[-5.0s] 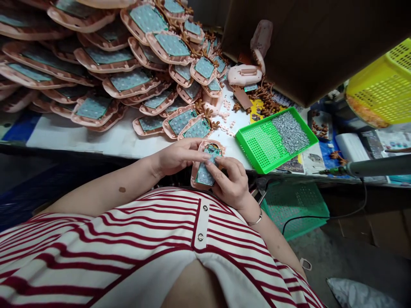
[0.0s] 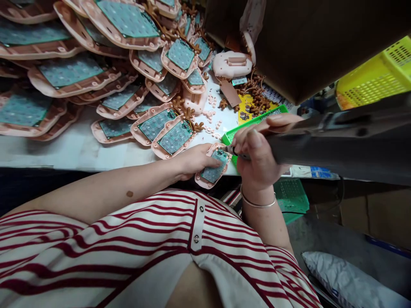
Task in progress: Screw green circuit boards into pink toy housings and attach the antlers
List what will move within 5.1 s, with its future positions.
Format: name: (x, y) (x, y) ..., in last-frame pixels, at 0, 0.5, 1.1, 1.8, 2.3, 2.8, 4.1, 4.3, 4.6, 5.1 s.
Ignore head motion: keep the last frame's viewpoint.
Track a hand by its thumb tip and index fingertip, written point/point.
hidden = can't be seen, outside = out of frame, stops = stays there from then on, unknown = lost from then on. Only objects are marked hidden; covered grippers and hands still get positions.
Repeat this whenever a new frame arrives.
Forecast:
pink toy housing with circuit board: (213, 167) (213, 166) (214, 164) (211, 159) (210, 159) (211, 159) (211, 164) (211, 164) (208, 159) (204, 158)
grey electric screwdriver: (328, 144) (350, 116) (334, 105) (309, 200) (307, 206) hidden (326, 115) (333, 122) (377, 184) (409, 209)
left hand: (226, 166)/(226, 157) (227, 165)/(226, 157) (227, 163)/(227, 154) (224, 158)/(223, 147) (222, 159)/(224, 148) (222, 160)/(223, 148) (222, 164)/(222, 153) (223, 163)/(223, 154) (218, 155)/(221, 146) (215, 159)/(219, 146)
right hand: (250, 135)/(253, 115) (272, 111)/(277, 108) (262, 111)/(266, 115) (248, 185)/(263, 163) (232, 183)/(252, 171) (258, 188)/(278, 174) (233, 117)/(233, 108) (241, 113)/(240, 102) (330, 160)/(353, 136) unknown

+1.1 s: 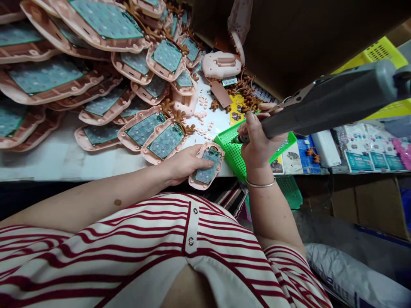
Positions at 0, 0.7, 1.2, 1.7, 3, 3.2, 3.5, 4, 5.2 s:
pink toy housing with circuit board: (207, 166) (203, 161) (203, 161) (203, 161) (204, 166) (204, 166) (201, 161) (196, 161) (181, 160)
grey electric screwdriver: (318, 107) (297, 201) (295, 205) (310, 220) (309, 119) (315, 127) (358, 185) (388, 208) (388, 208)
left hand: (220, 165)/(220, 155) (216, 160)/(215, 148) (215, 161)/(216, 150) (215, 162)/(216, 150) (215, 166)/(215, 155) (216, 165)/(216, 156) (211, 157)/(213, 147) (208, 161)/(211, 148) (185, 153)/(194, 142)
right hand: (251, 112)/(256, 115) (239, 188)/(253, 166) (223, 187)/(242, 175) (247, 192)/(266, 178) (222, 120)/(222, 110) (228, 116)/(229, 104) (316, 161)/(336, 137) unknown

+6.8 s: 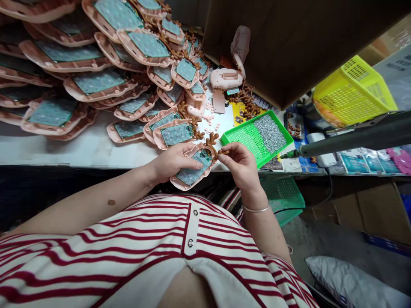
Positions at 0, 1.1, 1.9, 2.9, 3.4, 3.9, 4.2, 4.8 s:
pink toy housing with circuit board: (194, 167) (194, 174) (176, 62) hidden hidden hidden hidden hidden
brown toy antlers: (212, 143) (214, 157) (196, 27) hidden hidden hidden hidden hidden
pink toy housing: (239, 65) (239, 65) (239, 65) (243, 59) (272, 30) outside (190, 139) (176, 131)
green circuit board: hidden hidden hidden hidden hidden hidden (204, 169) (211, 160)
left hand: (207, 167)/(209, 160) (205, 177)/(210, 169) (189, 68)/(184, 23) (216, 151)/(219, 147) (214, 147)/(218, 145) (200, 116)/(204, 115) (174, 105)/(206, 134) (152, 105)/(199, 113)
right hand: (217, 155)/(223, 150) (213, 154)/(218, 152) (230, 149)/(229, 152) (241, 67)/(245, 65) (288, 35)/(286, 38) (333, 32)/(314, 43) (221, 139)/(212, 127) (204, 144)/(186, 152)

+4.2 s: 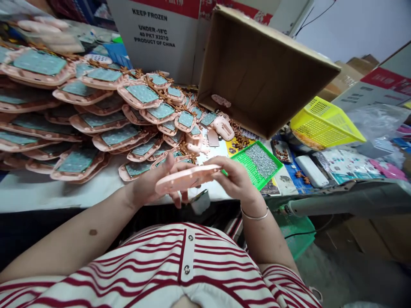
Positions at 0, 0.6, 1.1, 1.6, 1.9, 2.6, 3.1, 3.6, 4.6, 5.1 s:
pink toy housing: (187, 178) (180, 182) (182, 180) (183, 195) (197, 206) (197, 196) (202, 207) (203, 208) (196, 197) (190, 211)
green circuit board: (200, 202) (207, 190) (206, 198) (197, 202) (217, 216) (209, 204) (214, 210) (210, 198) (208, 207) (225, 203)
left hand: (174, 151)/(201, 169) (160, 158)/(194, 156) (162, 150)/(192, 154) (160, 169)/(189, 155) (184, 175)/(198, 171) (189, 175)/(202, 176) (195, 183)/(206, 192) (199, 193)/(211, 185) (205, 177)/(204, 172) (203, 192)/(202, 184)
right hand: (213, 175)/(205, 165) (200, 176)/(184, 185) (192, 204)/(193, 177) (223, 192)/(217, 191) (215, 186)/(206, 170) (210, 184)/(209, 173) (215, 188)/(215, 182) (215, 187)/(211, 178) (202, 214)/(202, 177) (217, 212)/(208, 199)

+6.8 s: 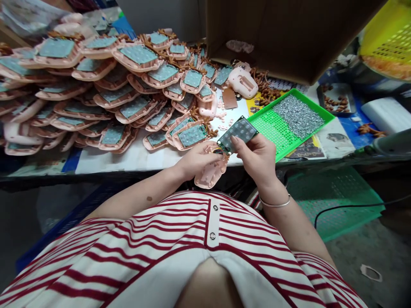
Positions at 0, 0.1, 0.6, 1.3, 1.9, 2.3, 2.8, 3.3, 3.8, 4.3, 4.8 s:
pink toy housing: (211, 168) (211, 168) (214, 171) (218, 173) (220, 174) (218, 170) (214, 166) (212, 163) stops
green circuit board: (238, 135) (241, 139) (242, 143) (242, 151) (240, 148) (235, 154) (219, 159) (215, 164) stops
left hand: (225, 157)/(222, 154) (227, 157)/(225, 155) (228, 158)/(225, 159) (227, 164)/(228, 158) (225, 166)/(228, 160) (222, 164)/(223, 158) (216, 159)/(223, 150) (218, 154)/(222, 147) (216, 152)/(220, 143) stops
right hand: (230, 137)/(237, 145) (234, 139)/(242, 136) (233, 144)/(244, 121) (239, 156)/(248, 143) (236, 145)/(242, 148) (230, 155)/(229, 155) (228, 167)/(218, 164) (218, 175)/(215, 175) (219, 173)/(216, 170) (219, 175)/(215, 172) (220, 175)/(216, 174)

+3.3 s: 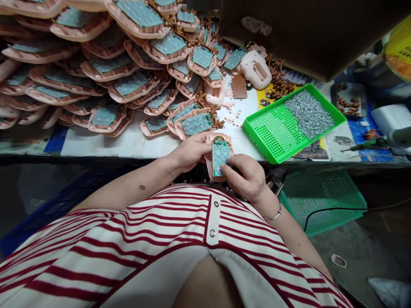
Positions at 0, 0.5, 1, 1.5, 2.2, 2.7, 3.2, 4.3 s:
pink toy housing: (218, 157) (218, 155) (218, 155) (218, 156) (217, 156) (217, 157) (216, 165) (214, 166)
green circuit board: (222, 158) (222, 156) (221, 158) (222, 158) (220, 159) (219, 159) (218, 167) (216, 169)
left hand: (227, 149)/(230, 141) (223, 146)/(228, 136) (224, 146)/(228, 136) (224, 146)/(228, 136) (221, 149)/(227, 138) (223, 149)/(226, 142) (225, 157)/(229, 150) (226, 157)/(229, 154)
right hand: (223, 170)/(220, 170) (224, 169)/(222, 165) (224, 170)/(220, 167) (225, 170)/(222, 169) (224, 170)/(219, 166) (216, 173)/(217, 168) (224, 144)/(222, 139) (228, 151)/(226, 152)

